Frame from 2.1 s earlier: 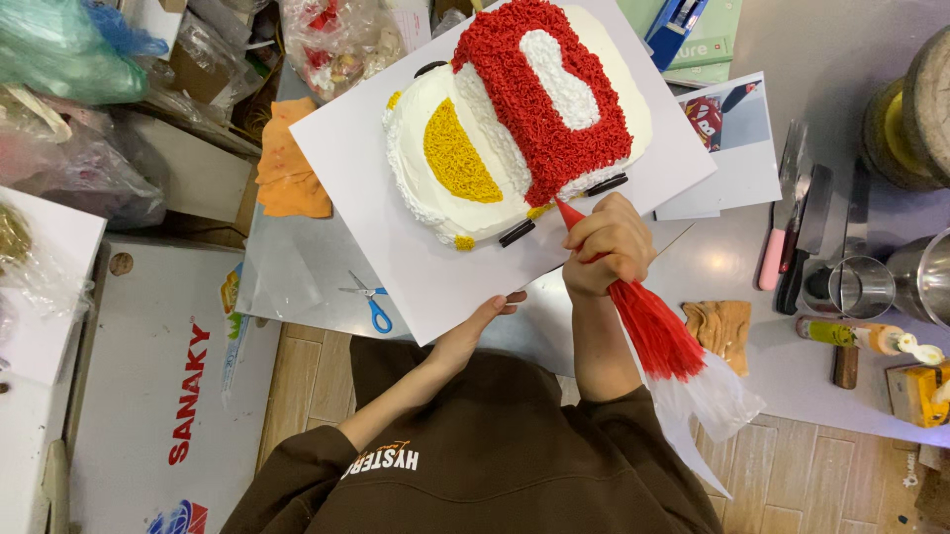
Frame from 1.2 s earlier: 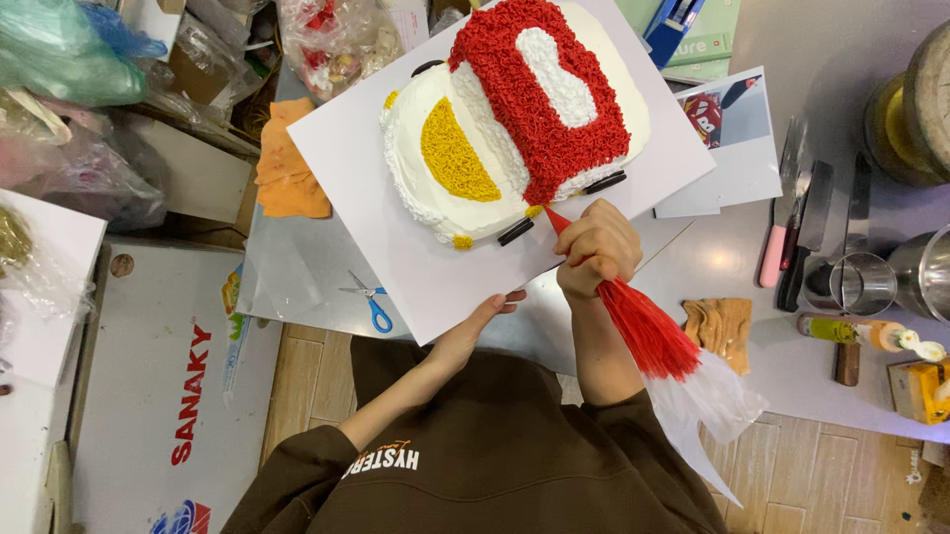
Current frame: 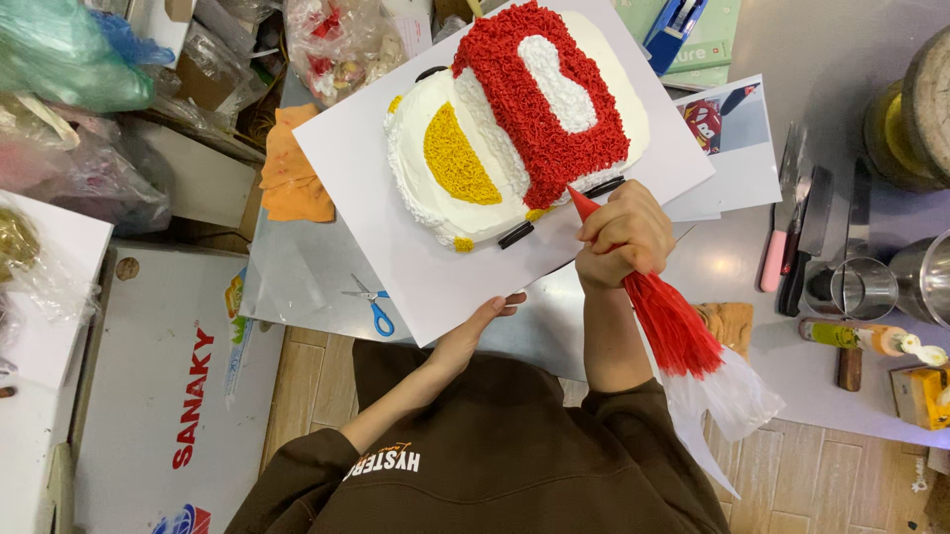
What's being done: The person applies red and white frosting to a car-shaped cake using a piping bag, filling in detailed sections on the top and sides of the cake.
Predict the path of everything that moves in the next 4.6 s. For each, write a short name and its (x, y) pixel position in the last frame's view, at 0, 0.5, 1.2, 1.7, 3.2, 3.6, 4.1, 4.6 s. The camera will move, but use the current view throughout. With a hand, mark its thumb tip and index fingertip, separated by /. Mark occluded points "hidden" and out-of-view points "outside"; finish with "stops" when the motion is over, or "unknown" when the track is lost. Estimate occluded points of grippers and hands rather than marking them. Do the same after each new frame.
car-shaped cake on white board: (508, 131) (506, 132) (506, 131) (506, 130) (511, 132) (511, 133) (514, 134) (537, 151)
piping bag of red frosting: (667, 316) (665, 317) (668, 317) (673, 311) (701, 300) (703, 297) (708, 298) (754, 372)
left hand: (498, 299)/(515, 287) (499, 299)/(515, 286) (497, 298)/(515, 286) (494, 296)/(510, 283) (492, 295)/(506, 281) (492, 296)/(506, 282) (491, 299)/(507, 286) (568, 368)/(584, 330)
right hand: (644, 268)/(601, 245) (642, 266)/(597, 247) (641, 264)/(600, 249) (653, 253)/(606, 241) (698, 235)/(646, 229) (699, 230)/(650, 225) (707, 234)/(656, 225) (837, 367)/(833, 295)

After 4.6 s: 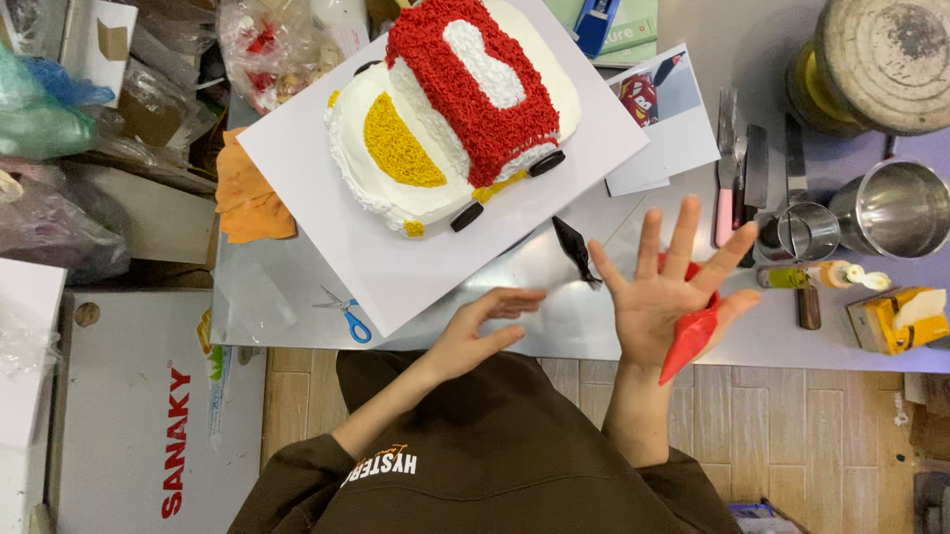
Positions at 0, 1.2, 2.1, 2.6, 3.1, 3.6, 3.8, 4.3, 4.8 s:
car-shaped cake on white board: (444, 122) (444, 122) (459, 132) stops
piping bag of red frosting: (693, 314) (661, 337) (646, 258) (615, 277) (608, 285) (613, 283) (614, 284) (618, 288) (630, 284)
left hand: (521, 336)/(535, 299) (491, 272)/(561, 258) (325, 266)/(333, 236) stops
right hand: (766, 298)/(753, 229) (670, 360)/(611, 280) (642, 232)/(596, 238) (597, 242)/(547, 230) (572, 229)/(537, 233) (578, 216)/(545, 232) (582, 226)/(546, 230) (587, 214)/(554, 235) (604, 224)/(569, 229)

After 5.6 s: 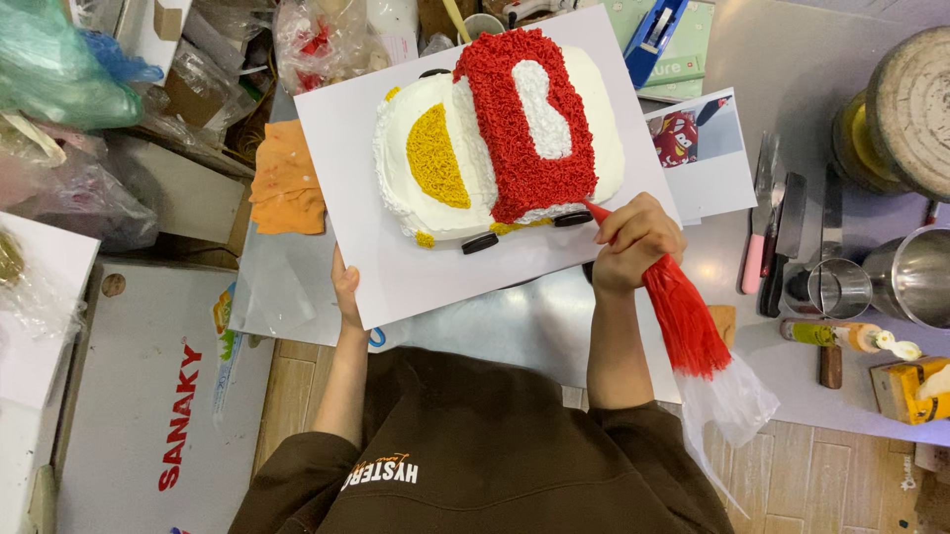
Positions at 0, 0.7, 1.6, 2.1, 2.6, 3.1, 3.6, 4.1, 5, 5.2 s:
piping bag of red frosting: (681, 311) (682, 308) (687, 306) (704, 294) (712, 299) (708, 298) (755, 289) (684, 305) (682, 322) (677, 323)
left hand: (352, 268)/(359, 229) (351, 269)/(358, 227) (352, 268)/(358, 228) (351, 270)/(354, 226) (349, 268)/(355, 224) (350, 270)/(356, 225) (299, 240)/(351, 205) (408, 259)/(443, 235) (409, 265)/(445, 248) (410, 264)/(445, 247)
right hand: (675, 246)/(622, 246) (675, 242)/(626, 246) (677, 242)/(627, 245) (696, 236)/(638, 240) (696, 235)/(641, 244) (690, 233)/(637, 244) (768, 257)/(699, 253) (653, 278)/(597, 274) (639, 274)/(602, 277) (635, 279)/(600, 281)

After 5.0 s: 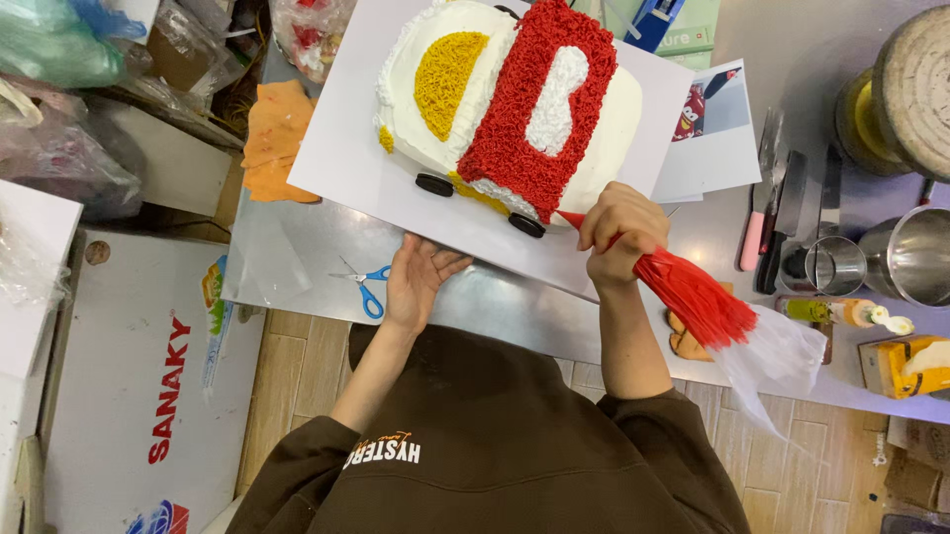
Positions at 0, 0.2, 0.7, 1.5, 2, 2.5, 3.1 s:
piping bag of red frosting: (692, 294) (686, 294) (688, 297) (692, 290) (701, 282) (702, 273) (701, 271)
right hand: (651, 243)/(608, 249) (647, 248)/(606, 252) (646, 248)/(609, 254) (628, 240)/(603, 255) (627, 228)/(606, 243) (634, 223)/(606, 234) (651, 210)/(612, 223)

